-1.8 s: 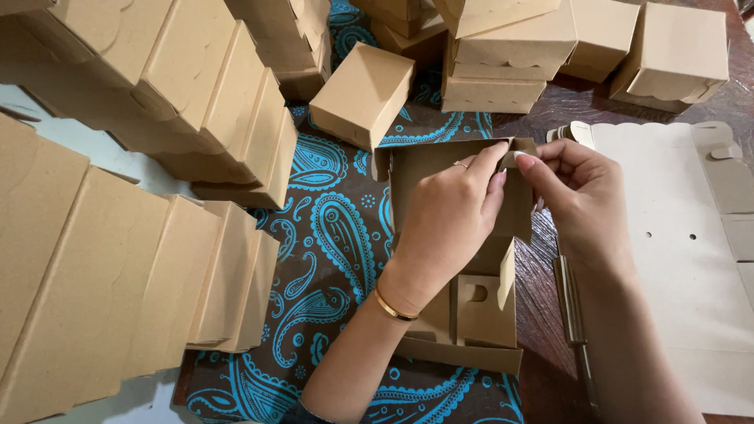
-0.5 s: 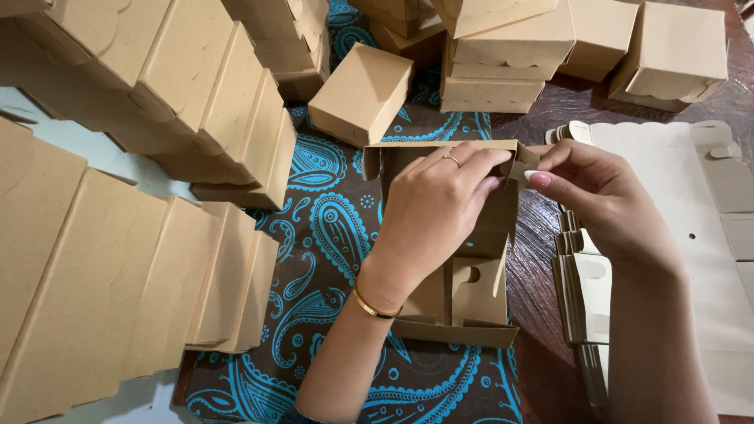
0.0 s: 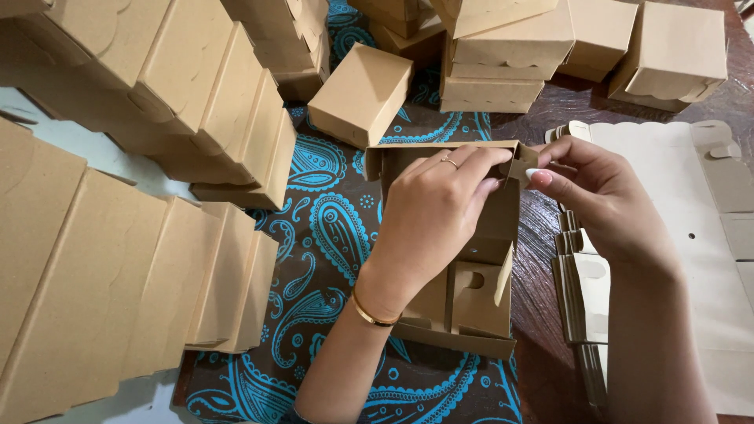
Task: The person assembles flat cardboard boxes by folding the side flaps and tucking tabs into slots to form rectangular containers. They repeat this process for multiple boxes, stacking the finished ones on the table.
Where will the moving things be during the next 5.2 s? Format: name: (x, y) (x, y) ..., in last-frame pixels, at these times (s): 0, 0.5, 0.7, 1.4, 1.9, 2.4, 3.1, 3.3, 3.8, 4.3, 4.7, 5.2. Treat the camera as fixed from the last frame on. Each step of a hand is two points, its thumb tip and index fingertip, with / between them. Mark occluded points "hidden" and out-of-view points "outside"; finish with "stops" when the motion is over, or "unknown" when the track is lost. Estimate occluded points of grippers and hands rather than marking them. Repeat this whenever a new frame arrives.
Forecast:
partly folded brown cardboard box: (450, 245) (453, 251) (457, 253) (507, 259) (516, 261) (537, 259) (540, 260) (548, 254) (542, 250) (537, 245) (536, 245) (528, 249)
left hand: (493, 183)/(505, 156) (499, 188)/(512, 162) (503, 189)/(519, 163) (467, 176)/(459, 142) (506, 204)/(490, 125) (517, 202)/(517, 136) (522, 173)/(497, 180) (500, 167)/(491, 176) (519, 162)/(504, 173) (517, 162)/(501, 174) (514, 162)/(499, 178) (513, 159)/(508, 168)
right hand: (536, 176)/(536, 173) (531, 181)/(527, 145) (521, 185)/(508, 151) (582, 155)/(557, 139) (498, 184)/(517, 160) (566, 150)/(567, 152) (541, 158)/(546, 151) (543, 157)/(549, 150) (537, 160)/(542, 160) (533, 165)/(538, 167) (533, 166)/(540, 172) (544, 163)/(549, 149)

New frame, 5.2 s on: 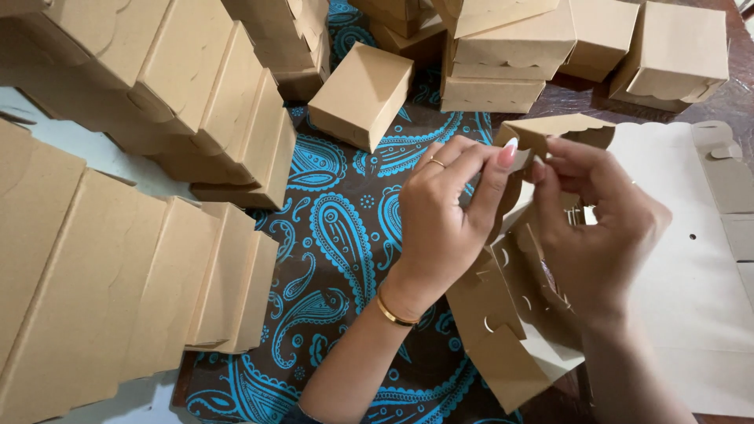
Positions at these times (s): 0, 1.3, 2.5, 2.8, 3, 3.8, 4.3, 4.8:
partly folded brown cardboard box: (528, 250) (521, 253) (500, 235) (494, 225) (491, 223) (470, 176) (475, 174) (484, 178)
left hand: (513, 159)/(508, 168) (517, 179)/(519, 135) (514, 172)/(492, 143) (504, 189)/(501, 151) (486, 173)/(491, 138) (513, 171)/(520, 131) (511, 181)/(524, 134) (508, 185)/(527, 136)
right hand: (544, 163)/(549, 149) (529, 190)/(505, 166) (488, 233)/(517, 190) (486, 248)/(501, 171) (495, 251)/(503, 161) (546, 177)/(548, 184) (551, 165)/(551, 210) (551, 167)/(559, 205)

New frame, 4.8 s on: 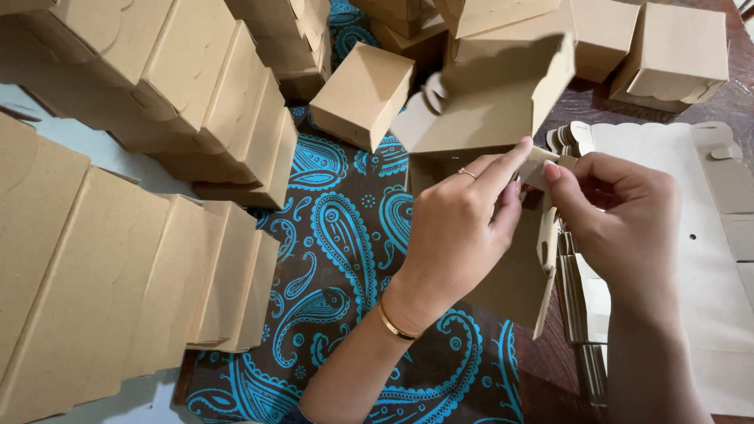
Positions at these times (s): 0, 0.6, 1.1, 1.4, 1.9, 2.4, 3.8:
partly folded brown cardboard box: (485, 179) (492, 179) (486, 179) (490, 174) (481, 163) (478, 177) (567, 189)
left hand: (510, 186)/(529, 137) (511, 187)/(529, 138) (510, 186)/(528, 134) (518, 190)/(534, 138) (503, 180)/(519, 128) (506, 184)/(530, 128) (471, 148)/(478, 112)
right hand: (553, 168)/(560, 206) (555, 162)/(551, 196) (541, 173)/(550, 195) (545, 173)/(557, 201) (548, 160)/(551, 182) (554, 168)/(538, 141) (636, 151)/(633, 122)

